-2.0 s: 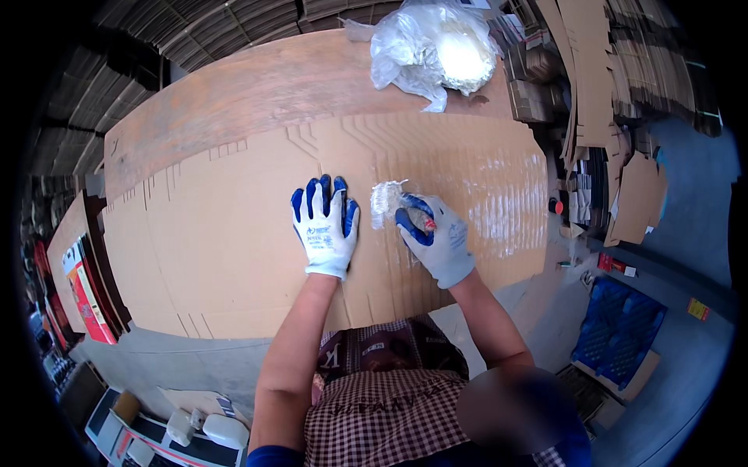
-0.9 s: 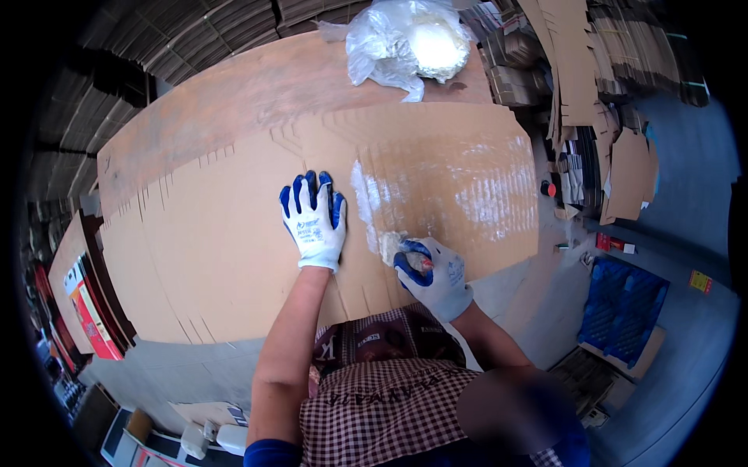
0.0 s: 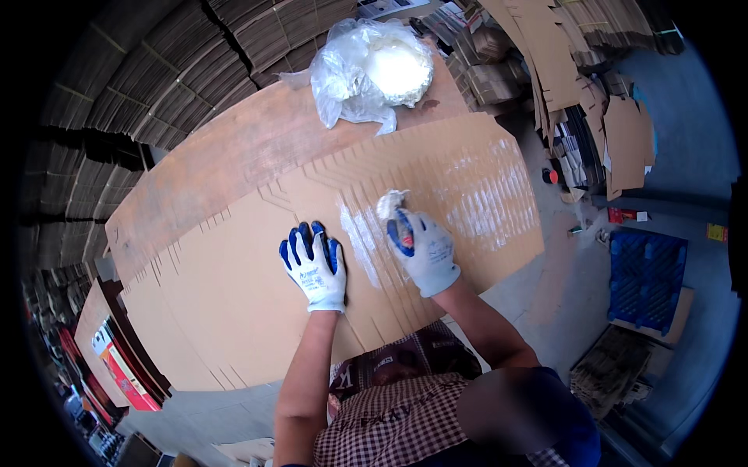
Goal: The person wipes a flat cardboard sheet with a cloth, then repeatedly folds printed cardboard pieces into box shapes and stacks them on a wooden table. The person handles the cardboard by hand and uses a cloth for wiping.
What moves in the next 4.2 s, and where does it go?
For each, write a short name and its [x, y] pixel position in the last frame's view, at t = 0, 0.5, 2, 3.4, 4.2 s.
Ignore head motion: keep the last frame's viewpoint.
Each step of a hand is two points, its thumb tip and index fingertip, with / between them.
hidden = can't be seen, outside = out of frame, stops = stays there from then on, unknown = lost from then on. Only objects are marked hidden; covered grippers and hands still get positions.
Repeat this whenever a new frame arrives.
glue brush with white cloth-like head: [395, 215] [362, 217] [421, 174] hidden hidden
left hand: [334, 243]/[318, 225] [333, 245]/[317, 227] [328, 245]/[315, 232] [322, 284]/[306, 271] [307, 440]/[309, 431]
right hand: [387, 235]/[398, 214] [359, 232]/[370, 209] [421, 178]/[437, 168] [262, 222]/[262, 194] [177, 369]/[160, 343]

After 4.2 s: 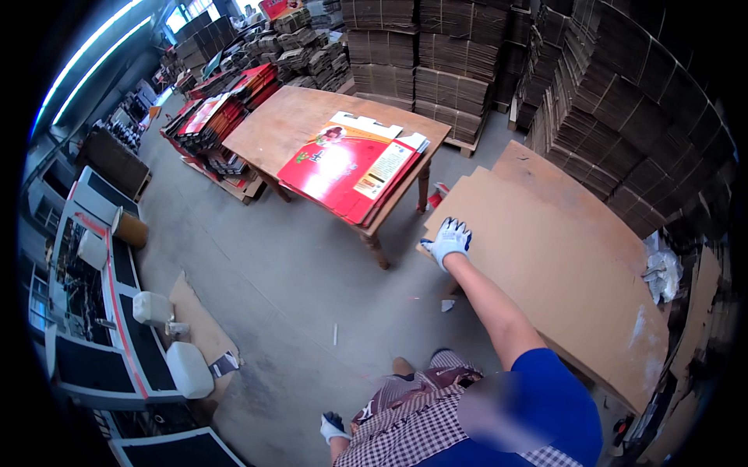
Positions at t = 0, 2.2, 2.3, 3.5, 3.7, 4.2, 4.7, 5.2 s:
red printed cardboard box blank: [549, 274] [373, 202] [370, 201] [358, 195] [357, 197] [358, 195] stops
left hand: [322, 410]/[332, 407] [338, 177]/[344, 161] [344, 182]/[353, 166] [360, 187]/[367, 177] [359, 187]/[367, 178] [359, 185]/[369, 170] [327, 155]/[315, 142] [349, 177]/[354, 161]
right hand: [426, 243]/[454, 219] [360, 219]/[372, 224] [358, 217]/[369, 221] [392, 163]/[403, 152] [391, 164]/[403, 153] [368, 182]/[384, 170] [392, 191]/[416, 197] [382, 186]/[395, 177]

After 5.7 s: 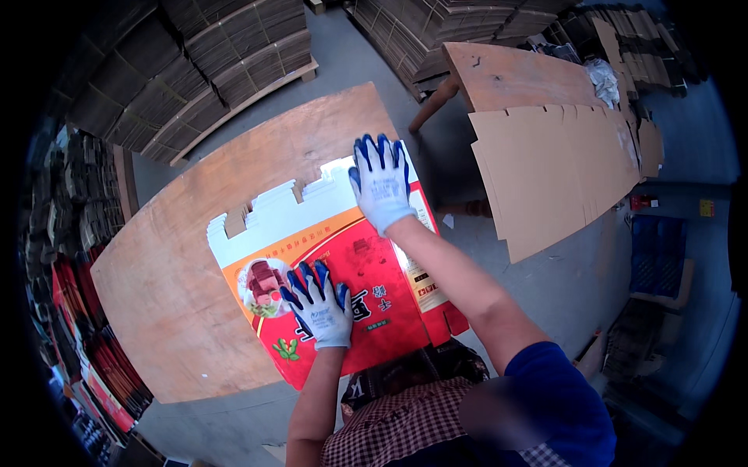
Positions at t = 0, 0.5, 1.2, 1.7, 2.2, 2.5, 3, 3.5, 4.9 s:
red printed cardboard box blank: [337, 271] [339, 270] [339, 270] [344, 266] [338, 265] [329, 272] [320, 291] [336, 262] [343, 269]
red printed cardboard box blank: [557, 175] [557, 175] [557, 175] [557, 175] [557, 175] [557, 175] [557, 175] hidden [579, 188]
left hand: [343, 288]/[320, 266] [338, 282]/[315, 261] [402, 254]/[389, 222] [396, 246]/[381, 217] [265, 299]/[229, 309] [232, 310]/[224, 305] [225, 335]/[216, 325] [337, 292]/[312, 271] [319, 305]/[298, 287]
right hand: [353, 171]/[359, 143] [379, 283]/[390, 246] [408, 284]/[413, 256] [402, 289]/[408, 263] [421, 267]/[436, 242] [405, 293]/[428, 263] [397, 302]/[422, 264] [412, 265]/[421, 233] [568, 222]/[581, 190]

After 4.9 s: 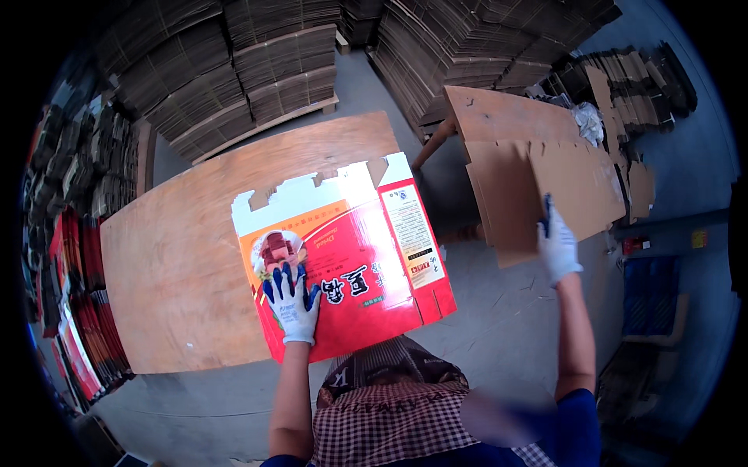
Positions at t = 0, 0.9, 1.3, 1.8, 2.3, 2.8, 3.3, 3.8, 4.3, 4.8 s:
red printed cardboard box blank: [549, 196] [350, 263] [353, 260] [333, 257] [331, 256] [337, 256] [339, 251] [337, 245] [335, 243] [333, 249]
left hand: [316, 289]/[300, 269] [309, 279]/[295, 258] [368, 262]/[351, 233] [369, 266]/[353, 240] [365, 259]/[346, 231] [354, 209]/[340, 186] [369, 188]/[357, 165] [369, 183]/[360, 169] [350, 176]/[352, 164] [373, 219]/[369, 196]
right hand: [540, 223]/[549, 195] [409, 281]/[409, 277] [475, 236]/[478, 227] [399, 204]/[397, 181] [381, 204]/[375, 184] [379, 207]/[376, 186] [381, 204]/[378, 182] [379, 204]/[375, 183] [378, 202]/[375, 177] [378, 205]/[383, 178]

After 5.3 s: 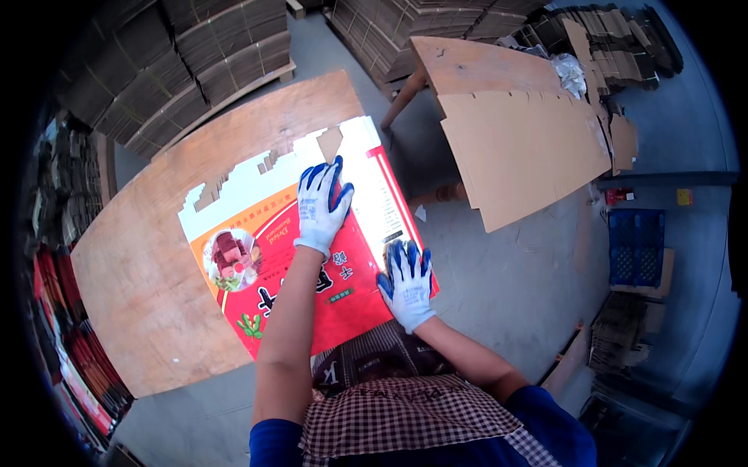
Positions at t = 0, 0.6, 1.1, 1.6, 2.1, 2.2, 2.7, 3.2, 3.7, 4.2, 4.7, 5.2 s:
red printed cardboard box blank: [306, 245] [314, 244] [296, 250] [230, 291] hidden hidden hidden hidden hidden hidden hidden hidden
red printed cardboard box blank: [528, 152] [539, 150] [513, 166] [328, 245] [309, 253] [308, 250] [315, 243] [299, 247] [300, 250] [299, 247] [308, 245] [307, 249]
left hand: [350, 190]/[337, 163] [379, 272]/[360, 227] [381, 268]/[361, 226] [319, 273]/[290, 257] [224, 293]/[215, 281] [241, 290]/[218, 279] unknown
right hand: [379, 278]/[391, 247] [466, 200]/[479, 177] [652, 222]/[644, 190] [415, 231]/[410, 211] [385, 256]/[395, 229] [379, 260]/[388, 235] [449, 216]/[455, 199] [372, 169]/[367, 144] [345, 172]/[339, 151] [353, 196]/[354, 169] [456, 213]/[485, 184] [507, 189]/[515, 161]

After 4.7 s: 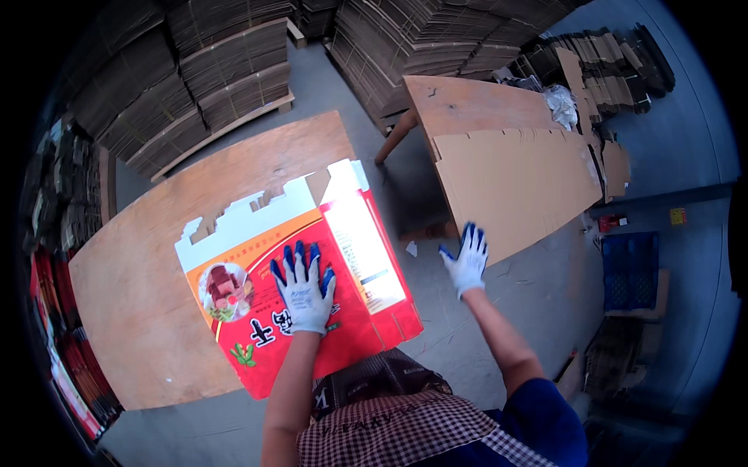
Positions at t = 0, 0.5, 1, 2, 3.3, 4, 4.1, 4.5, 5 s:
red printed cardboard box blank: [298, 283] [297, 286] [233, 311] hidden hidden hidden hidden hidden hidden
red printed cardboard box blank: [518, 187] [529, 189] [387, 245] [316, 283] [292, 290] [299, 283] [299, 282] [301, 279] [301, 274]
left hand: [329, 277]/[312, 250] [316, 292]/[307, 268] [246, 308]/[250, 284] [350, 274]/[333, 245] [342, 271]/[327, 242] [332, 261]/[315, 234] [323, 244]/[308, 220] [323, 195]/[314, 169] [327, 194]/[316, 173]
right hand: [442, 251]/[471, 223] [492, 228]/[500, 200] [548, 281]/[550, 221] [449, 237]/[447, 228] [347, 234]/[350, 207] [355, 206]/[352, 182] [344, 202]/[336, 182] stops

